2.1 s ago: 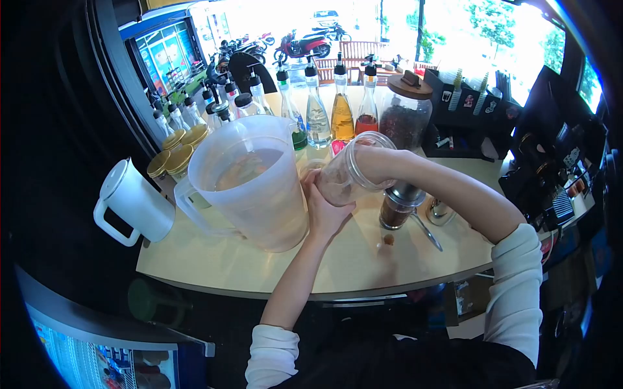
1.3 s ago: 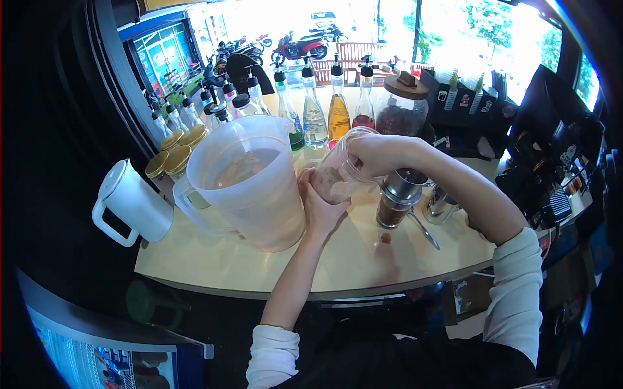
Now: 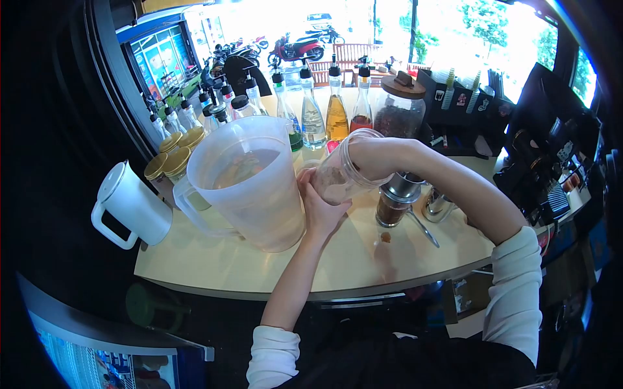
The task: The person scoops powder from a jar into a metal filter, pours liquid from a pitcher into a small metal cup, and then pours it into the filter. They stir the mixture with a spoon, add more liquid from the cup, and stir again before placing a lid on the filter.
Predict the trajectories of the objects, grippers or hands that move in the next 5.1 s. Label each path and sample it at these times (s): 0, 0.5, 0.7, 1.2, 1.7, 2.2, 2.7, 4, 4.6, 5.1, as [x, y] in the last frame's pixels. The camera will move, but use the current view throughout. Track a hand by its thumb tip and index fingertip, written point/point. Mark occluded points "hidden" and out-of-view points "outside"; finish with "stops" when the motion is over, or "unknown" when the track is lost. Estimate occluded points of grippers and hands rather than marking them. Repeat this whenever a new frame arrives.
clear plastic powder jar: [349, 167] [350, 171] [349, 171] [349, 171] [345, 169] [342, 165] [339, 166] [328, 166] stops
white plastic scoop: [335, 193] [337, 193] [338, 194] [340, 195] [339, 180] [343, 168] [367, 137] [406, 156] [407, 156] [411, 158]
right hand: [359, 179]/[353, 172] [361, 174]/[346, 170] [358, 184]/[349, 177] [370, 178]/[371, 176] [364, 165]/[359, 162] [372, 159]/[369, 155] [412, 135]/[406, 132] [448, 162]/[441, 152] [449, 162]/[443, 152] [453, 164]/[446, 154]

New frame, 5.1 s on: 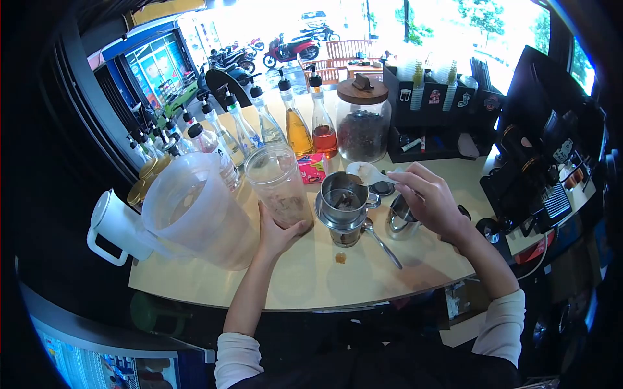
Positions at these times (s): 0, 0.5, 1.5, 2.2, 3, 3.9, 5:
white plastic scoop: [366, 173] [364, 185] [359, 186] [285, 193] hidden hidden hidden
small steel pouring cup: [400, 220] [400, 220] [400, 220] [400, 220] [406, 217] [416, 202] [360, 159]
left hand: [305, 219]/[273, 190] [303, 219]/[271, 189] [304, 219]/[272, 191] [304, 221]/[273, 188] [331, 228]/[306, 198] [349, 220]/[327, 183] [348, 222]/[328, 185]
right hand: [401, 184]/[392, 173] [402, 203]/[390, 189] [403, 201]/[384, 187] [310, 163]/[298, 156] [427, 212]/[426, 216] [439, 190]/[441, 195] [360, 150]/[377, 138]

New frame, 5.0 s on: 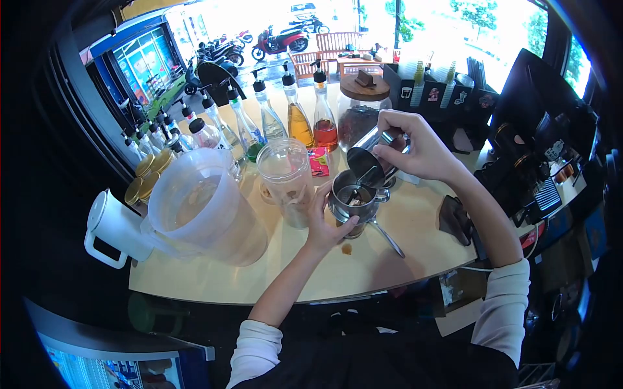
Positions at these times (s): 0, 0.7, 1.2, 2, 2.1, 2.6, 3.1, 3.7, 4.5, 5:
small steel pouring cup: [376, 157] [386, 159] [382, 154] [363, 154] [366, 152] [392, 152] [409, 192] [408, 214] stops
metal spoon: [386, 237] [386, 237] [386, 237] [386, 237] [386, 237] [386, 237] [386, 237] [383, 230] [375, 192] [367, 191]
right hand: [376, 148]/[392, 137] [387, 148]/[397, 136] [384, 144]/[397, 132] [365, 141]/[377, 129] [366, 140]/[378, 128] [392, 138]/[404, 132] [424, 176]/[430, 182] [392, 233]/[399, 227] [392, 206]/[386, 197] [387, 205]/[385, 195]

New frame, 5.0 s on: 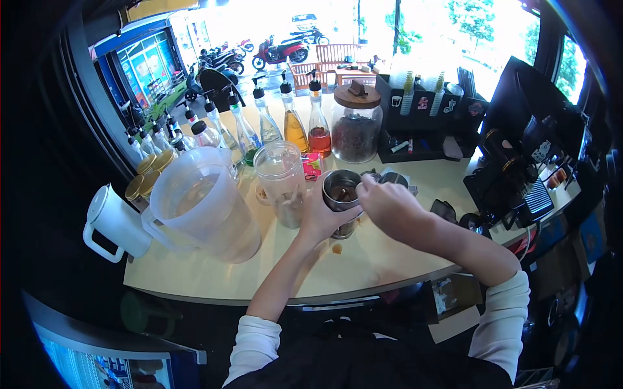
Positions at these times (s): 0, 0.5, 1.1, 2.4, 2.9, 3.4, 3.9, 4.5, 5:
metal coffee drip filter: [342, 191] [342, 189] [346, 184] [342, 187] [344, 187] [345, 187] [350, 183] [352, 181] [355, 181]
metal spoon: [354, 189] [362, 180] [362, 175] [354, 181] [357, 174] [366, 189] [376, 181] stops
left hand: [360, 206]/[341, 175] [354, 207]/[335, 166] [349, 208]/[345, 158] [342, 210]/[344, 159] [343, 208]/[346, 158] [348, 209]/[343, 158] [359, 204]/[346, 158] stops
right hand: [373, 202]/[371, 193] [378, 200]/[368, 186] [384, 189]/[370, 170] [373, 183]/[368, 180] [374, 180]/[364, 173] [386, 181]/[377, 175] [386, 187]/[385, 177] [389, 209]/[378, 193] [384, 210]/[377, 194]

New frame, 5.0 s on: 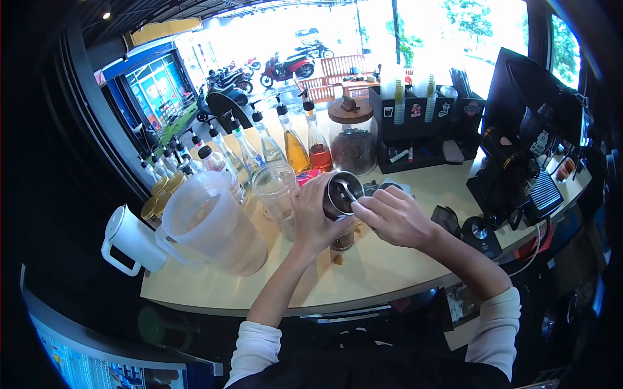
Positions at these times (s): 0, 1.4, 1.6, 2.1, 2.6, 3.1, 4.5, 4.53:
metal spoon: [350, 195] [359, 207] [352, 208] [355, 206] [361, 200] [359, 206] [360, 190] [360, 187]
left hand: [350, 213]/[334, 172] [350, 216]/[327, 173] [351, 219]/[328, 172] [347, 223]/[336, 175] [345, 223]/[338, 175] [343, 225]/[337, 180] [338, 222]/[330, 177] [337, 222]/[329, 177]
right hand: [368, 221]/[359, 206] [374, 216]/[367, 209] [371, 220]/[360, 212] [368, 217]/[361, 206] [374, 203]/[365, 202] [373, 197]/[364, 200] [367, 178]/[359, 189] [367, 175]/[359, 186]

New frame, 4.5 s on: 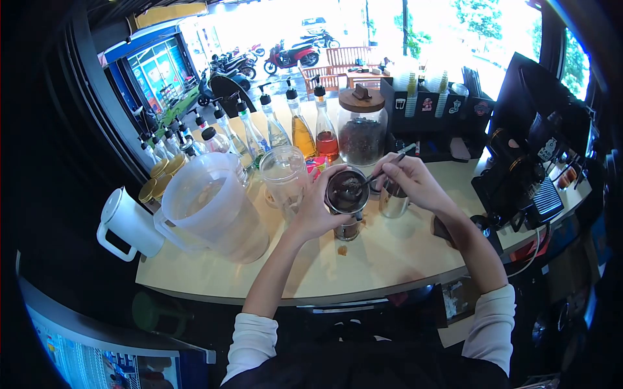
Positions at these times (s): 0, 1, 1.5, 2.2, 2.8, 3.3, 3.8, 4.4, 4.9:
metal coffee drip filter: [347, 191] [350, 189] [353, 189] stops
left hand: [347, 212]/[342, 164] [352, 214]/[346, 164] [351, 211]/[347, 166] [358, 214]/[355, 165] stops
right hand: [383, 165]/[373, 176] [390, 161]/[381, 173] [389, 168]/[380, 175] [390, 166]/[383, 174] [380, 158]/[376, 165] [377, 155]/[375, 161] [379, 151]/[375, 162] [374, 155]/[372, 164] [375, 148]/[373, 160]

